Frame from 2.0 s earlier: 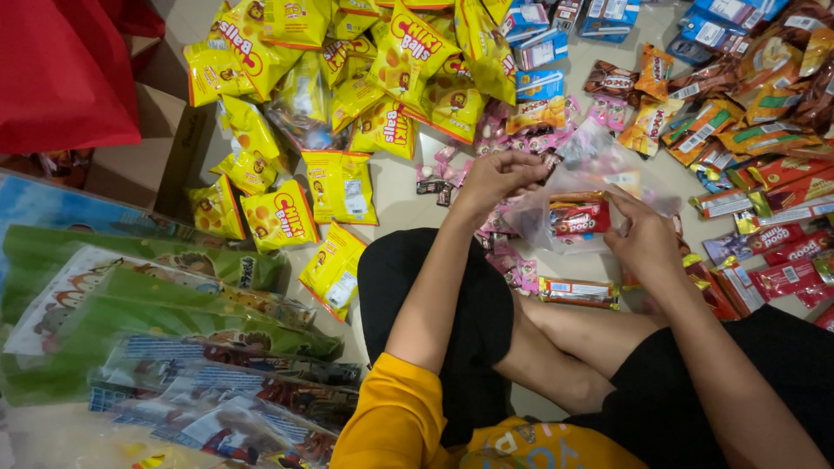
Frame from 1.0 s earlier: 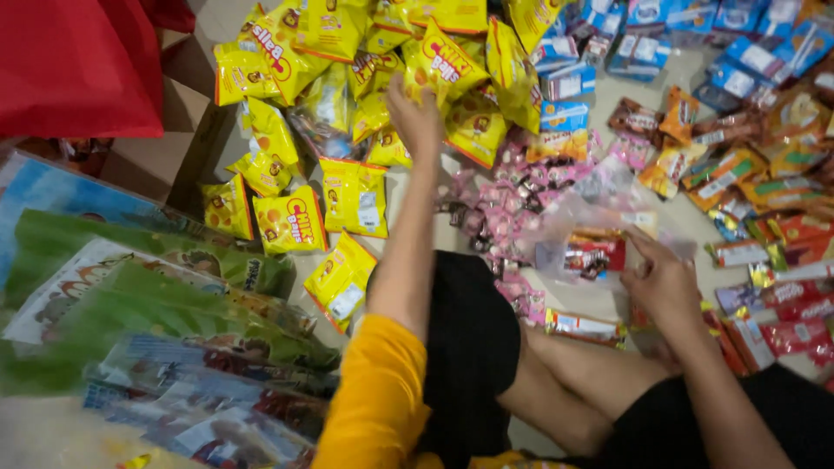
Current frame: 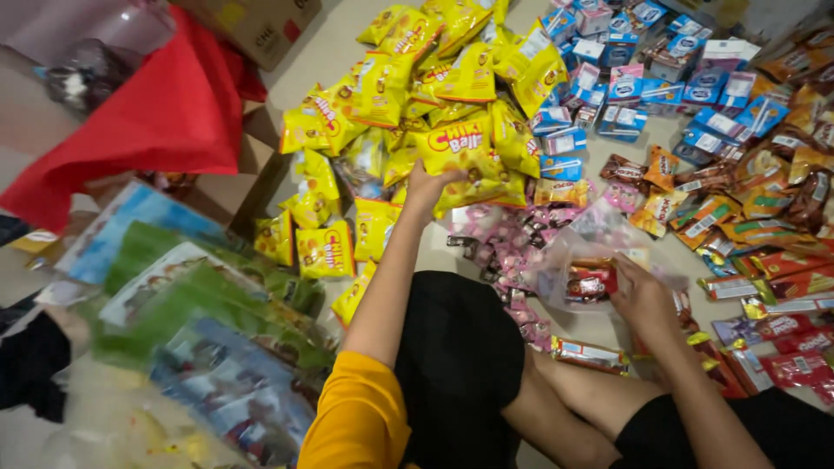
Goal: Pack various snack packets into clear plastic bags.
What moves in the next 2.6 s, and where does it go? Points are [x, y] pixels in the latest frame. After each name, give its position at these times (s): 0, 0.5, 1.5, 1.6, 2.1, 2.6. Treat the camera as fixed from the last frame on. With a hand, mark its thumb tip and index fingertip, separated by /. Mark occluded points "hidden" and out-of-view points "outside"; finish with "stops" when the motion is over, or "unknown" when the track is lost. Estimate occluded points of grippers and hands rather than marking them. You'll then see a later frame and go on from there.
clear plastic bag: [593, 258] [594, 276] [586, 278] [581, 278] [685, 236] [579, 164]
yellow Chiki Balls packet: [463, 159] [591, 195] [599, 261] [594, 267] [640, 282] [578, 230]
red Good Time cookie packet: [590, 283] [588, 279] hidden hidden hidden [535, 305]
left hand: [464, 176]/[438, 163] [577, 207]/[554, 187] [541, 288]/[530, 271] [523, 270]/[522, 269] [594, 175]/[572, 179] unknown
right hand: [613, 294]/[612, 260] [616, 293]/[613, 262] [634, 295]/[621, 275] [640, 293]/[624, 273] outside [589, 342]/[528, 290]

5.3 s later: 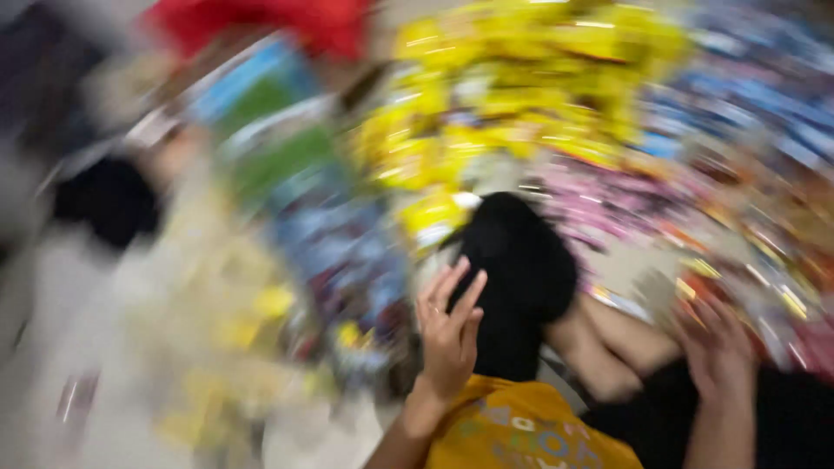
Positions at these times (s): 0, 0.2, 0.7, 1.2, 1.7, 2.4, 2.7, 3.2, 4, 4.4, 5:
clear plastic bag: hidden hidden outside outside outside outside outside outside [696, 201] [657, 219] [569, 191]
left hand: [476, 315]/[485, 280] [549, 366]/[565, 350] [550, 371]/[558, 373] [549, 376]/[557, 372] [557, 376]/[563, 374] [559, 375]/[567, 374] [558, 375]/[566, 372] [570, 371]/[580, 371] [625, 193]/[636, 181] [560, 205]/[598, 210] [543, 196]/[568, 168]
right hand: [706, 315]/[706, 297] [809, 349]/[810, 327] [791, 425]/outside outside outside outside outside outside [707, 272]/[684, 233] [698, 270]/[699, 220] [588, 227]/[582, 185]

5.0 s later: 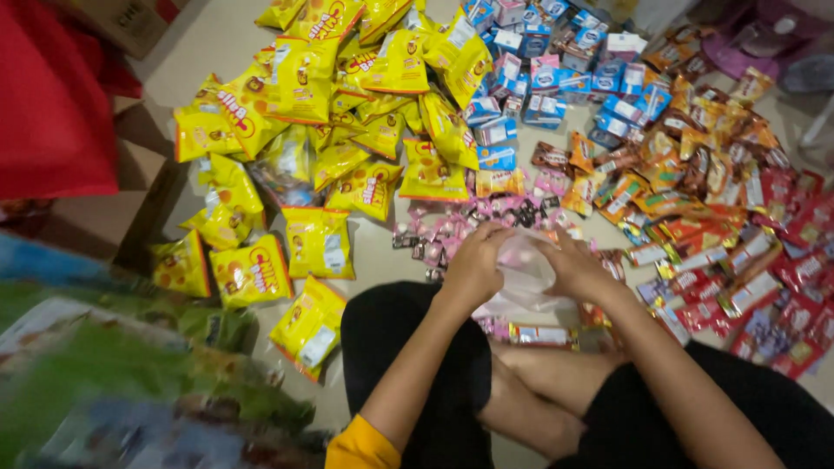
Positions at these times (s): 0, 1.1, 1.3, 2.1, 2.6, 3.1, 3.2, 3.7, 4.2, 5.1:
clear plastic bag: [521, 274] [506, 266] [508, 272] [517, 258] [522, 247] [526, 264] [524, 270] [522, 280] [529, 271] [536, 267]
small blue and white milk carton: hidden [506, 218] [516, 252] [513, 261] [518, 254] [522, 262] [520, 264] [516, 265] hidden hidden
yellow-orange snack packet: [581, 193] [581, 193] [581, 193] [581, 193] [586, 191] [580, 168] [578, 172] [531, 219] [523, 251] [525, 248]
left hand: [491, 273]/[514, 236] [501, 254]/[500, 225] [492, 261]/[504, 218] [486, 261]/[508, 219] [490, 259]/[515, 219] [494, 257]/[516, 217] [494, 256]/[514, 218] [490, 263]/[510, 221] [493, 257]/[510, 214] [495, 257]/[517, 215]
right hand: [543, 293]/[530, 243] [528, 230]/[511, 204] [532, 261]/[521, 236] [578, 187]/[577, 178] [568, 205]/[590, 203] [591, 195]/[603, 176] [592, 199]/[599, 177] [553, 229]/[557, 209] [561, 235]/[564, 230] [639, 250]/[641, 257]

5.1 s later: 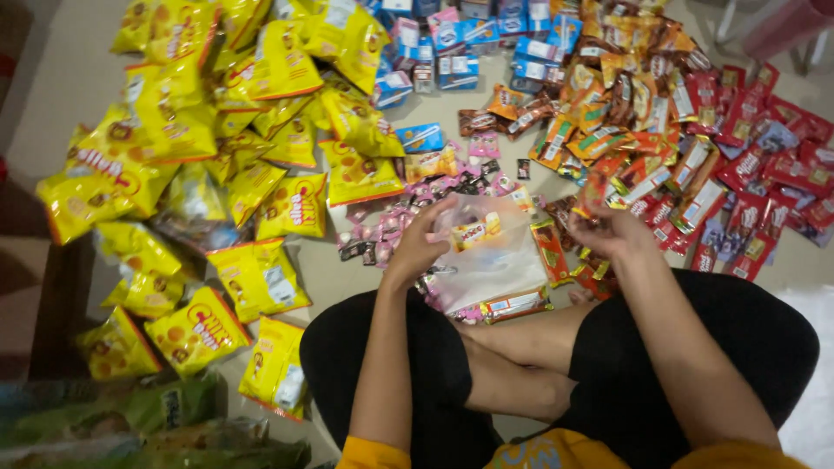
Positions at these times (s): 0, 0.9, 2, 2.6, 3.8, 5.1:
clear plastic bag: [487, 254] [473, 259] [507, 256] [514, 250] [485, 257] [479, 254]
small blue and white milk carton: hidden hidden [501, 250] [511, 246] [487, 250] [482, 252]
yellow-orange snack packet: [474, 231] [456, 250] hidden hidden hidden hidden
orange wafer bar: [597, 193] [469, 220] [489, 226] [495, 222] [481, 222] [476, 229]
red Good Time cookie packet: hidden hidden hidden [786, 214] [588, 110] [479, 217]
left hand: [446, 250]/[456, 199] [450, 257]/[458, 205] [444, 248]/[468, 201] [450, 245]/[472, 198] [459, 236]/[456, 201] [452, 242]/[454, 196]
right hand: [589, 197]/[593, 204] [497, 218]/[493, 214] [754, 232]/[771, 230] [718, 238]/[747, 235] [595, 173]/[603, 143] [509, 223]/[495, 203]

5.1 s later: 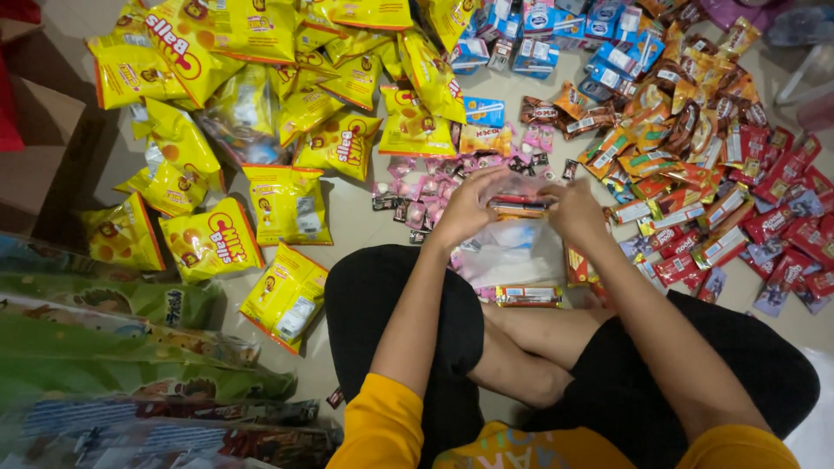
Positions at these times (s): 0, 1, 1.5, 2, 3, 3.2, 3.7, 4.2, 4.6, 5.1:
clear plastic bag: [513, 237] [526, 205] [524, 215] [514, 231] stops
small blue and white milk carton: [516, 236] [524, 210] [519, 216] [514, 231] [510, 236] [508, 234] hidden hidden hidden hidden
red Good Time cookie packet: [519, 203] [512, 188] [504, 194] hidden hidden hidden hidden hidden [504, 203] [514, 204]
small pink and dark candy packets: hidden hidden [571, 134] [610, 142] [528, 167] [558, 150] [598, 137] [556, 159] hidden hidden
left hand: [493, 218]/[509, 173] [482, 222]/[519, 182] [477, 219]/[513, 183] [472, 222]/[500, 181] [478, 230]/[501, 179] [477, 227]/[498, 177] [477, 231]/[499, 180] [478, 227]/[499, 179] [488, 223]/[501, 179] [485, 221]/[506, 176]
right hand: [547, 215]/[539, 193] [533, 167]/[540, 131] [561, 139]/[572, 127] [636, 128]/[627, 129] [530, 169]/[515, 162] [570, 144]/[542, 137] [586, 157]/[597, 136] [551, 164]/[550, 157] [531, 194]/[528, 188] [555, 233]/[544, 187]

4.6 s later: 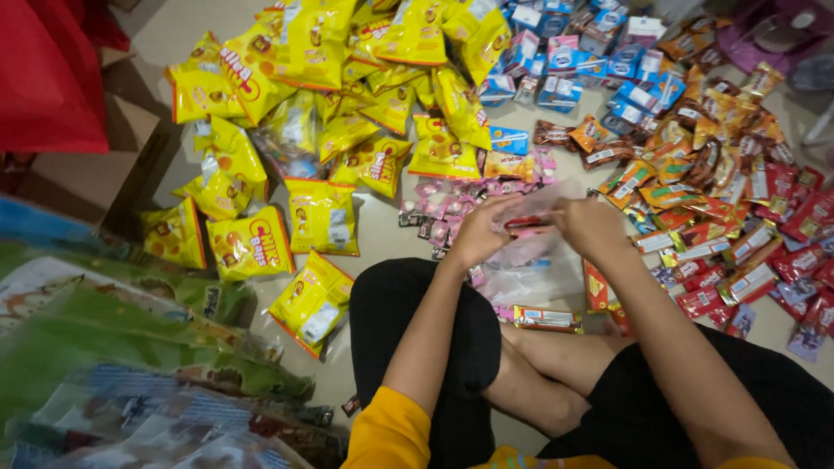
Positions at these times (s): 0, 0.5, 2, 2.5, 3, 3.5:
clear plastic bag: [532, 248] [533, 253] [549, 271] [556, 270] [546, 273] [589, 245]
yellow Chiki Balls packet: [443, 150] [443, 150] [532, 214] [552, 234] [525, 235] [562, 244]
left hand: [511, 241]/[526, 200] [509, 239]/[531, 197] [532, 219]/[534, 189] [554, 230]/[567, 207] [509, 248]/[505, 215] [534, 204]/[549, 174]
right hand: [554, 218]/[551, 212] [577, 256]/[567, 211] [567, 259]/[568, 221] [557, 257]/[570, 263] [568, 258]/[567, 231] [651, 241]/[638, 188]

